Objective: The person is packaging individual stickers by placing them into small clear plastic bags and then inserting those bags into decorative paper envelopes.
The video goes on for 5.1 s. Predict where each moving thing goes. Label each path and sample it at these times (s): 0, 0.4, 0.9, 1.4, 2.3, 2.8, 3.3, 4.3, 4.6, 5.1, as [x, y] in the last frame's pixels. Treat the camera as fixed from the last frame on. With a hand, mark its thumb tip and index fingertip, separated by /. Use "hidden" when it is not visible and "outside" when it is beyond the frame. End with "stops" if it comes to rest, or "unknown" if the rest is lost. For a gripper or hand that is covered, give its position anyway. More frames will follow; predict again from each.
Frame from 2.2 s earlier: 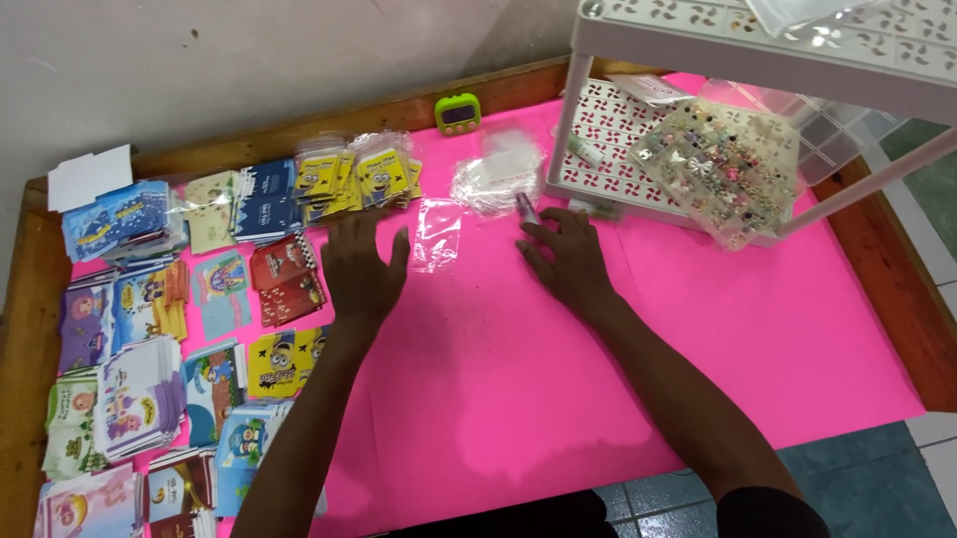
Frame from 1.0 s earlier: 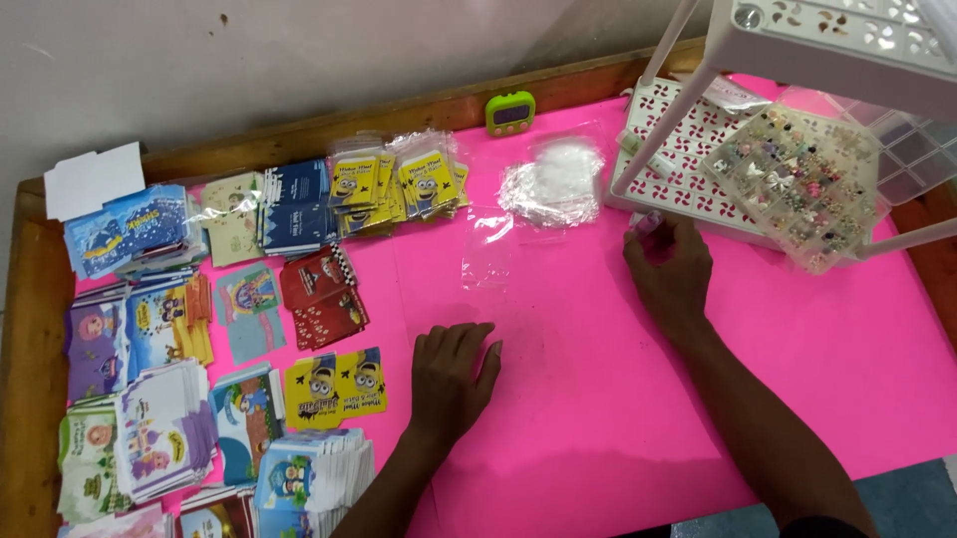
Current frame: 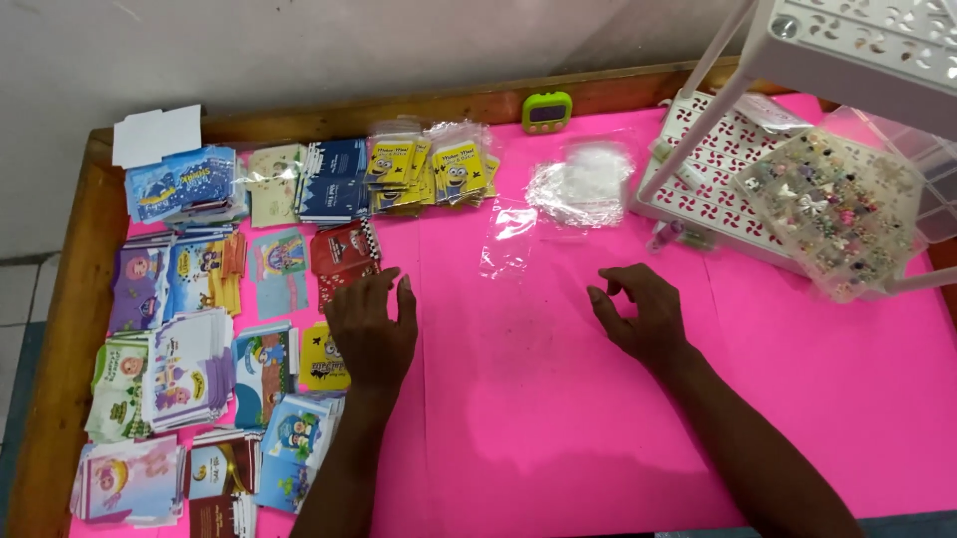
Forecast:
yellow Minion paper envelope: [323, 357] [323, 357] [323, 357] [358, 350] [390, 316] [536, 354] [522, 325] [529, 334] [523, 335] [505, 352]
left hand: [403, 279]/[397, 272] [471, 303]/[465, 299] [367, 358]/[355, 333] [393, 360]/[362, 337] [404, 339]/[408, 329] [540, 420]/[525, 331] [486, 331]/[474, 303] [508, 352]/[511, 331] [496, 345]/[504, 326] [490, 345]/[504, 330]
right hand: [588, 288]/[602, 275] [587, 292]/[590, 290] [584, 297]/[584, 298] [579, 298]/[581, 300] [578, 301]/[581, 292] [565, 331]/[559, 322] [563, 325]/[553, 305] [557, 314]/[552, 299] [551, 329]/[549, 319] [541, 312]/[534, 297]

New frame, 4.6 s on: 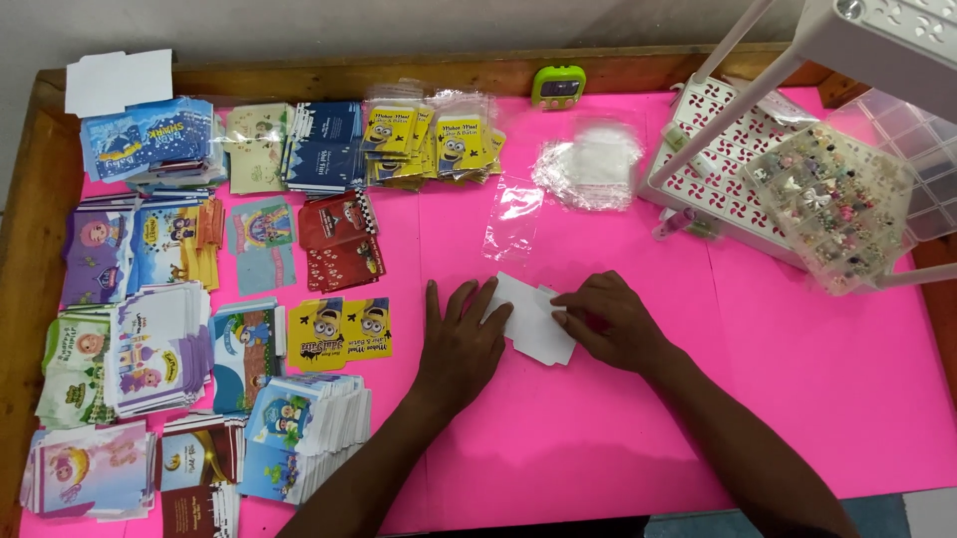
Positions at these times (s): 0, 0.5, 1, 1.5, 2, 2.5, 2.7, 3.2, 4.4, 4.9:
purple glue stick: [674, 224] [674, 224] [674, 224] [668, 229] [558, 314] [546, 316] [545, 314] [505, 373] [506, 349] [669, 221]
yellow Minion paper envelope: [532, 318] [511, 335] [511, 338] [503, 325] [501, 324] [504, 324] [504, 324] [501, 318] [507, 326] [526, 326]
left hand: [499, 328]/[507, 309] [491, 328]/[505, 313] [515, 345]/[512, 322] [499, 331]/[501, 309] [491, 326]/[500, 309] [494, 326]/[502, 311] [493, 325]/[502, 310] [494, 324]/[502, 309] [484, 324]/[499, 303] [510, 341]/[507, 323]
right hand: [558, 313]/[556, 303] [546, 296]/[538, 280] [562, 300]/[569, 274] [637, 228]/[658, 233] [545, 328]/[545, 308] [540, 326]/[536, 308] [539, 324]/[534, 305] [496, 382]/[490, 371] [503, 362]/[498, 350] [652, 233]/[694, 222]

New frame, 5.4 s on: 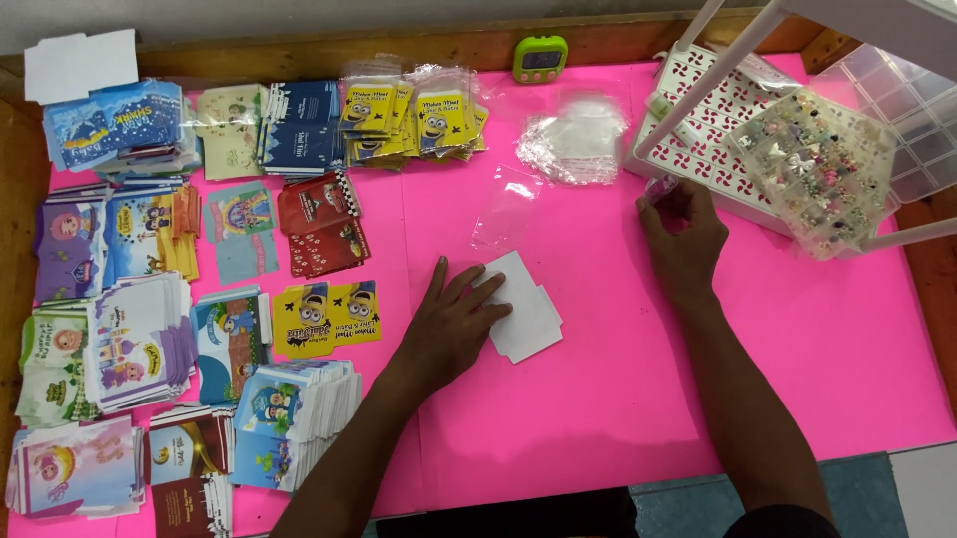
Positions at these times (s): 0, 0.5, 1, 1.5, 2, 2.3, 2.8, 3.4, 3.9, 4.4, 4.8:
left hand: [492, 322]/[504, 310] [536, 358]/[531, 321] [533, 357]/[530, 321] [533, 356]/[530, 320] [532, 353]/[529, 320] [521, 337]/[525, 322] [517, 333]/[519, 312] [484, 300]/[473, 270] [502, 344]/[505, 313] [498, 347]/[500, 327] [499, 350]/[506, 327]
right hand: [641, 204]/[666, 187] [559, 273]/[560, 260] [549, 293]/[549, 286] [545, 299]/[540, 292] [550, 319]/[539, 293] [551, 318]/[538, 296] [542, 328]/[538, 300] [529, 333]/[539, 304] [533, 332]/[544, 303] [531, 344]/[529, 298] [530, 348]/[522, 311]

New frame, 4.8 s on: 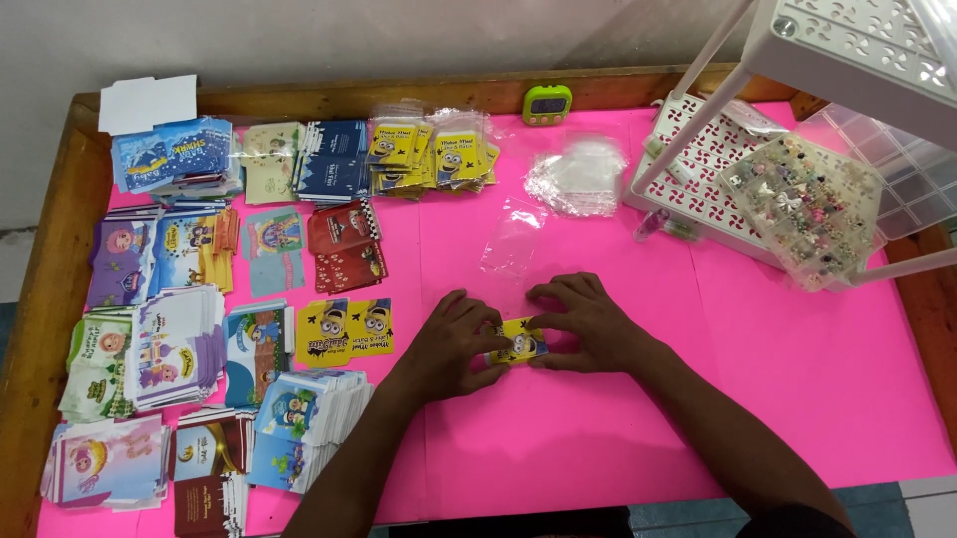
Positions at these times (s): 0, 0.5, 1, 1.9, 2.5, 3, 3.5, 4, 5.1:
yellow Minion paper envelope: [517, 341] [517, 341] [520, 340] [522, 352] [528, 328] [561, 270] [558, 265] [552, 274] [532, 290]
small clear plastic bag: [513, 238] [513, 238] [513, 238] [513, 238] [513, 238] [521, 258] [508, 302] [498, 298] [478, 291]
left hand: [503, 366]/[510, 345] [506, 360]/[507, 345] [506, 355]/[505, 344] [510, 355]/[512, 339] [514, 332]/[508, 328] [504, 296]/[503, 275] [489, 305]/[494, 288] [470, 288]/[473, 279] [452, 291]/[459, 283]
right hand: [532, 364]/[525, 329] [530, 360]/[523, 326] [529, 353]/[524, 328] [530, 358]/[527, 341] [528, 334]/[528, 330] [570, 272]/[587, 267] [567, 277]/[577, 275] [569, 272]/[592, 259] [552, 299]/[552, 290]

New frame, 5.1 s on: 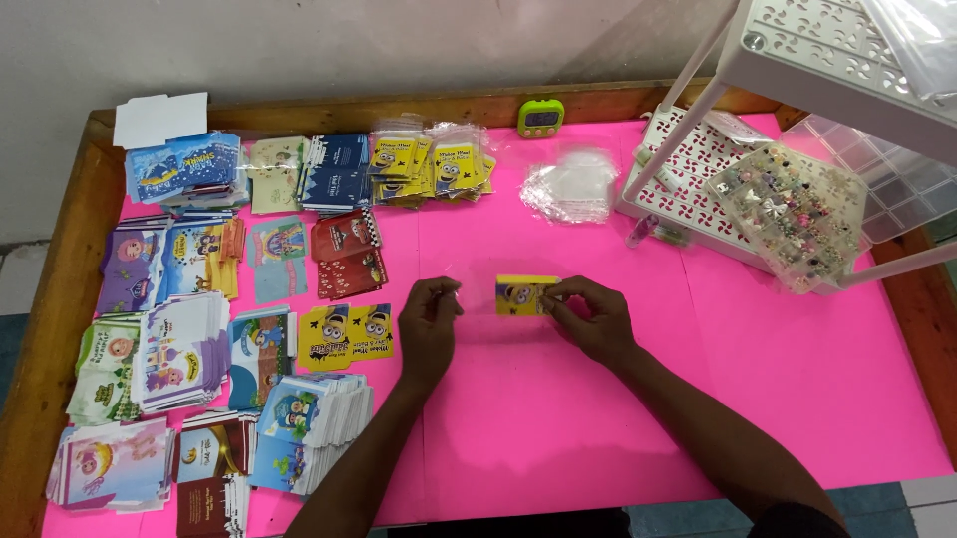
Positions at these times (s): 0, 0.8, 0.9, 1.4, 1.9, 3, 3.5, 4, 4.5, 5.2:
yellow Minion paper envelope: [528, 294] [516, 329] [516, 327] [535, 307] [537, 290] [570, 262] [533, 298] [529, 321] [513, 340] [506, 325]
small clear plastic bag: [476, 296] [508, 324] [508, 325] [502, 330] [498, 336] [504, 332] [500, 346] [503, 349] [513, 342] [506, 328]
left hand: [450, 296]/[457, 288] [500, 323]/[502, 331] [497, 324]/[498, 329] [483, 312]/[491, 290] [479, 305]/[486, 287] [502, 314]/[501, 314] [504, 320]/[505, 320] [509, 323]/[512, 320] [510, 325]/[513, 319] [507, 322]/[508, 313]
right hand: [547, 303]/[547, 295] [541, 316]/[536, 310] [537, 319]/[534, 312] [552, 290]/[561, 285] [558, 284]/[551, 276] [589, 269]/[614, 243] [550, 294]/[553, 276] [547, 308]/[536, 292] [530, 319]/[522, 307] [530, 314]/[525, 299]

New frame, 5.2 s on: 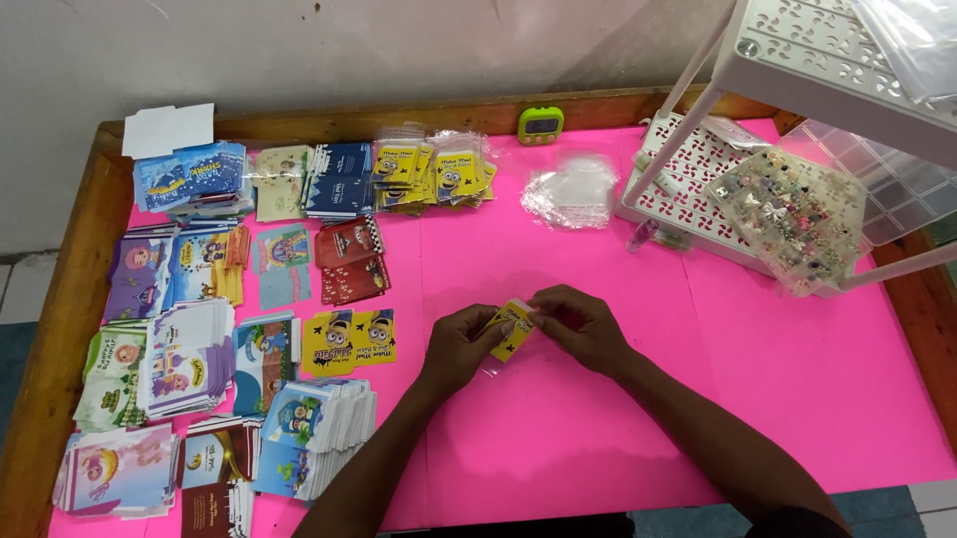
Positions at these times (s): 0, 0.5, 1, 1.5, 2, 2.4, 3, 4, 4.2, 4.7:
yellow Minion paper envelope: [508, 330] [506, 326] [501, 335] [500, 336] [500, 342] [510, 325] [459, 178] stops
small clear plastic bag: [508, 333] [508, 328] [504, 331] [506, 327] [506, 331] [514, 317] [460, 168] stops
left hand: [509, 328]/[511, 319] [504, 323]/[507, 312] [505, 325]/[507, 314] [506, 324]/[509, 314] [507, 325]/[509, 317] [501, 322]/[509, 313] [453, 190]/[456, 181] [478, 304]/[470, 286] [486, 312]/[483, 298] [483, 310]/[479, 298]
right hand: [532, 319]/[527, 305] [537, 321]/[529, 313] [529, 330]/[518, 313] [530, 331]/[523, 316] [524, 335]/[513, 323] [541, 315]/[535, 298] [551, 294]/[560, 272] [563, 277]/[564, 265] [559, 255]/[560, 225] [526, 199]/[528, 205]

